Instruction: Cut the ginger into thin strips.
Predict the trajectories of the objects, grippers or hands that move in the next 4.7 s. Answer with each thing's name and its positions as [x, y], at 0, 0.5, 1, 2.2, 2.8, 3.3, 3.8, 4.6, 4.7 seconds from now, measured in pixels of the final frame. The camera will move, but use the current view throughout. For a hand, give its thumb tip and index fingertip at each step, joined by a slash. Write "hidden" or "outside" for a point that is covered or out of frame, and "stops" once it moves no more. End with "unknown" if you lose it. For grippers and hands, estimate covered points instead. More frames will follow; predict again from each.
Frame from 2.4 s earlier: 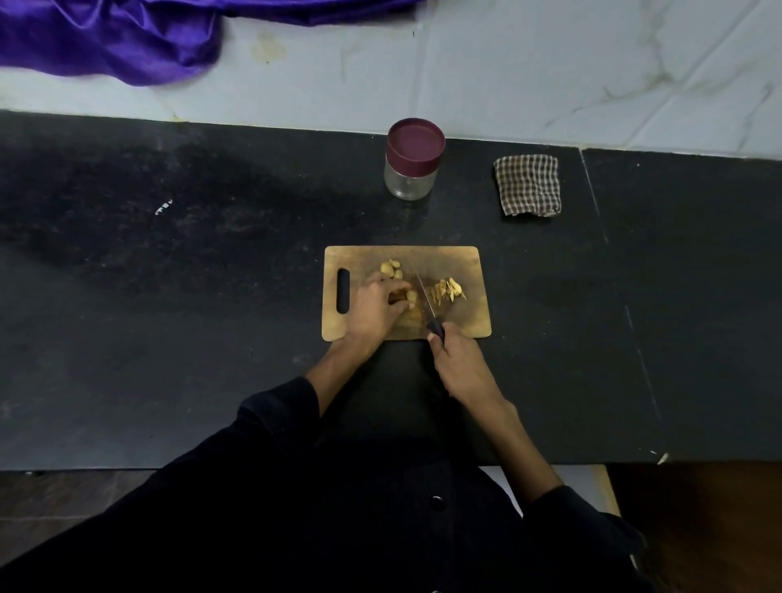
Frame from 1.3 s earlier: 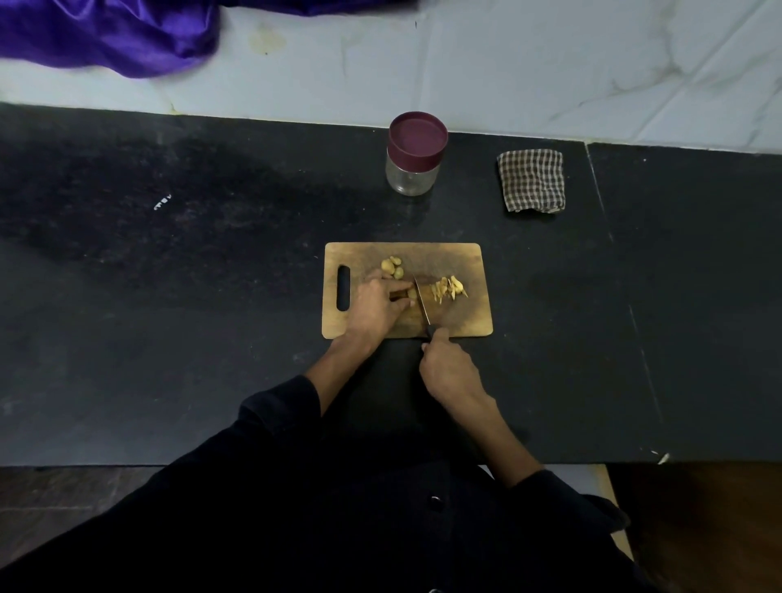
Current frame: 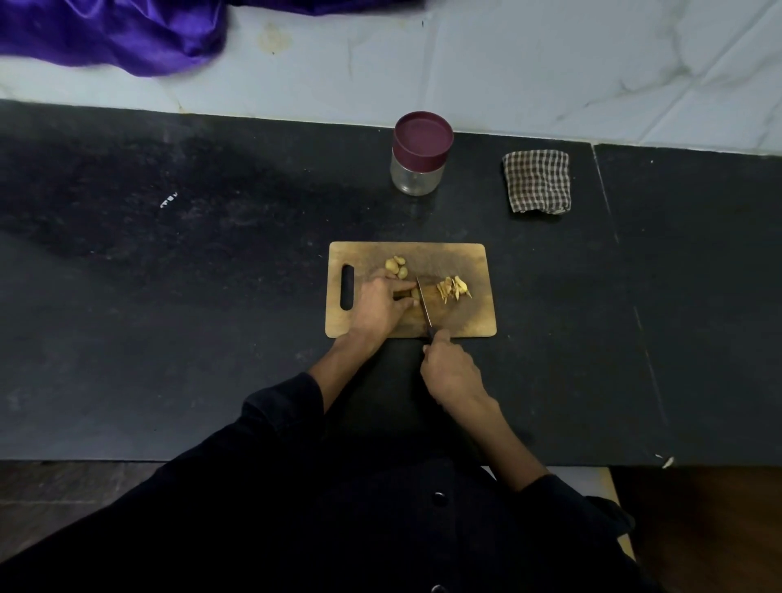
black-handled knife: [428, 317] [436, 319] [430, 315] [429, 319] [428, 319] [448, 317] [428, 317] stops

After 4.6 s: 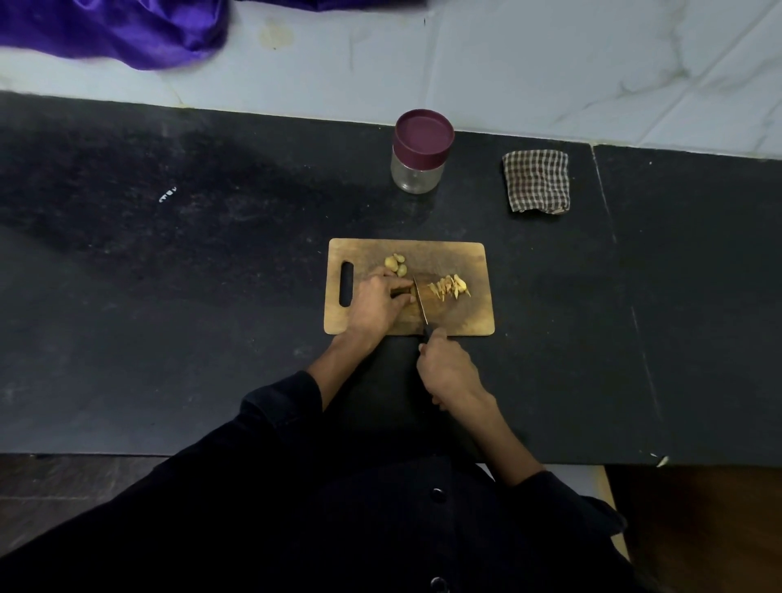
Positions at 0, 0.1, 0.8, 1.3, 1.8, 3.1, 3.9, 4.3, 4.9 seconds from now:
black-handled knife: [424, 315] [426, 318] [427, 313] [443, 306] [439, 311] [454, 310] [442, 316] [429, 313] [427, 314]
left hand: [410, 299]/[408, 281] [411, 300]/[409, 282] [414, 299]/[411, 281] [414, 298]/[410, 280] [414, 298]/[411, 282] [402, 289]/[416, 266] [413, 296]/[410, 279] [410, 297]/[412, 281] [411, 297]/[410, 287]
right hand: [421, 346]/[430, 347] [421, 347]/[430, 348] [425, 339]/[433, 346] [437, 330]/[442, 333] [433, 334]/[441, 337] [454, 329]/[457, 328] [440, 336]/[444, 337] [426, 335]/[430, 337] [422, 333]/[428, 337]

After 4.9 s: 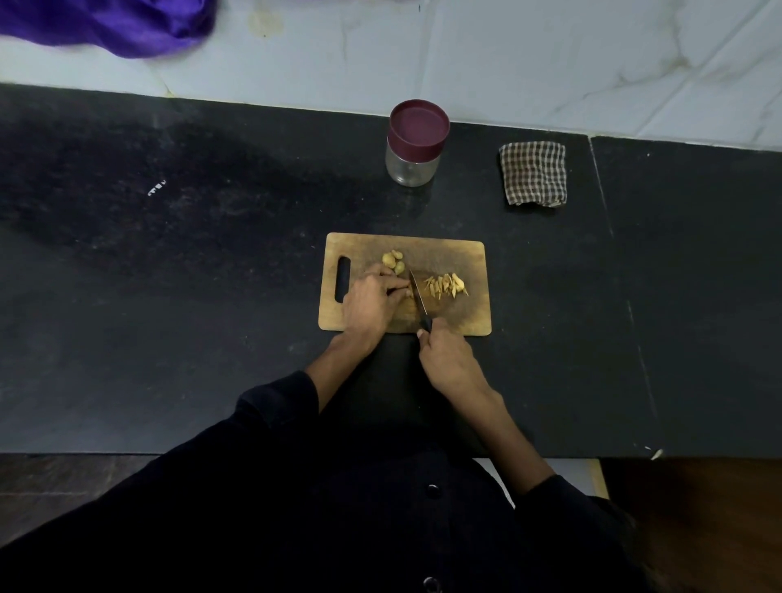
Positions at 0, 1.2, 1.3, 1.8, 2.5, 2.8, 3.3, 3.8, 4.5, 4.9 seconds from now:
black-handled knife: [423, 309] [430, 312] [425, 312] [419, 308] [420, 314] [437, 312] [433, 315] [435, 314] [443, 315] [434, 294]
left hand: [406, 292]/[405, 282] [404, 292]/[405, 279] [402, 293]/[405, 281] [398, 292]/[405, 280] [401, 291]/[405, 283] [399, 291]/[404, 283] [388, 289]/[395, 279] [389, 287]/[398, 277] [400, 287]/[421, 263] [382, 268]/[383, 250]
right hand: [418, 329]/[423, 333] [423, 331]/[427, 344] [417, 331]/[423, 343] [413, 329]/[420, 337] [414, 340]/[422, 346] [428, 333]/[434, 344] [425, 336]/[433, 342] [437, 332]/[443, 335] [443, 334]/[454, 325] [436, 316]/[436, 315]

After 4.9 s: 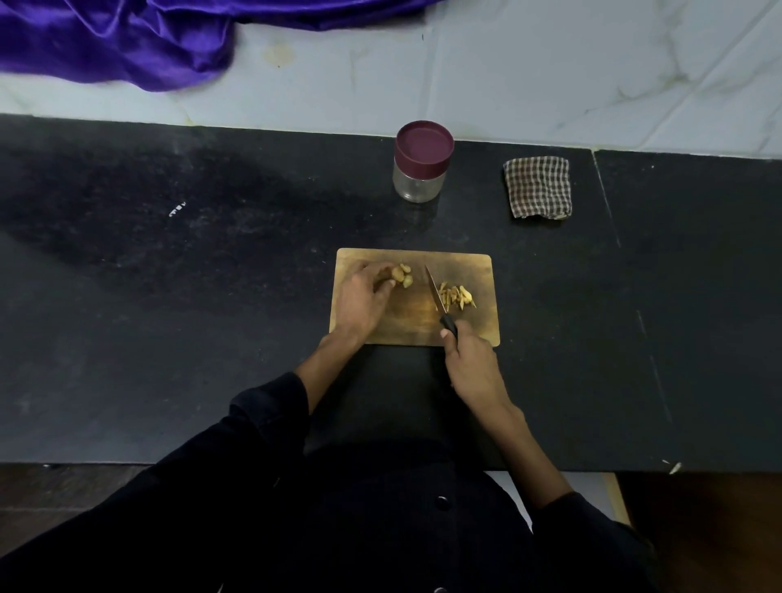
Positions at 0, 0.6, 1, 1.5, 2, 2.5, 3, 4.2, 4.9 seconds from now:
black-handled knife: [441, 306] [437, 300] [437, 300] [438, 300] [427, 318] [427, 320] [429, 327] stops
ginger slice: [397, 274] [395, 275] [396, 284] [412, 303] stops
left hand: [391, 281]/[391, 263] [392, 279]/[390, 274] [389, 282]/[394, 278] [408, 299]/[409, 291] [411, 310]/[409, 293] stops
right hand: [444, 327]/[444, 326] [438, 319]/[437, 321] [438, 318]/[437, 321] [438, 319]/[437, 321] [425, 341]/[428, 346] [425, 342]/[432, 346] [426, 357]/[433, 357] [423, 353]/[430, 355] [421, 352]/[428, 357]

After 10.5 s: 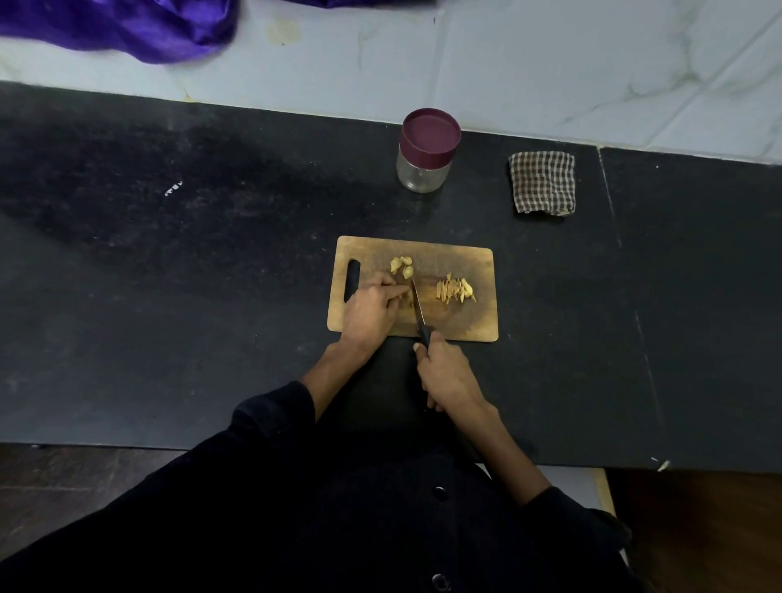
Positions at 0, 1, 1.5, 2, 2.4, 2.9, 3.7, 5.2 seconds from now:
black-handled knife: [420, 317] [418, 318] [439, 318] [419, 316] [417, 317] [416, 318] [409, 321] [448, 309]
left hand: [398, 298]/[406, 287] [395, 295]/[405, 286] [396, 295]/[405, 287] [395, 297]/[404, 286] [396, 299]/[404, 287] [397, 299]/[405, 288] [383, 291]/[390, 278] [418, 314]/[443, 299]
right hand: [413, 343]/[421, 348] [415, 346]/[424, 349] [431, 342]/[437, 348] [411, 341]/[418, 348] [411, 342]/[418, 349] [413, 347]/[420, 354] [412, 347]/[420, 350] [449, 334]/[459, 323]

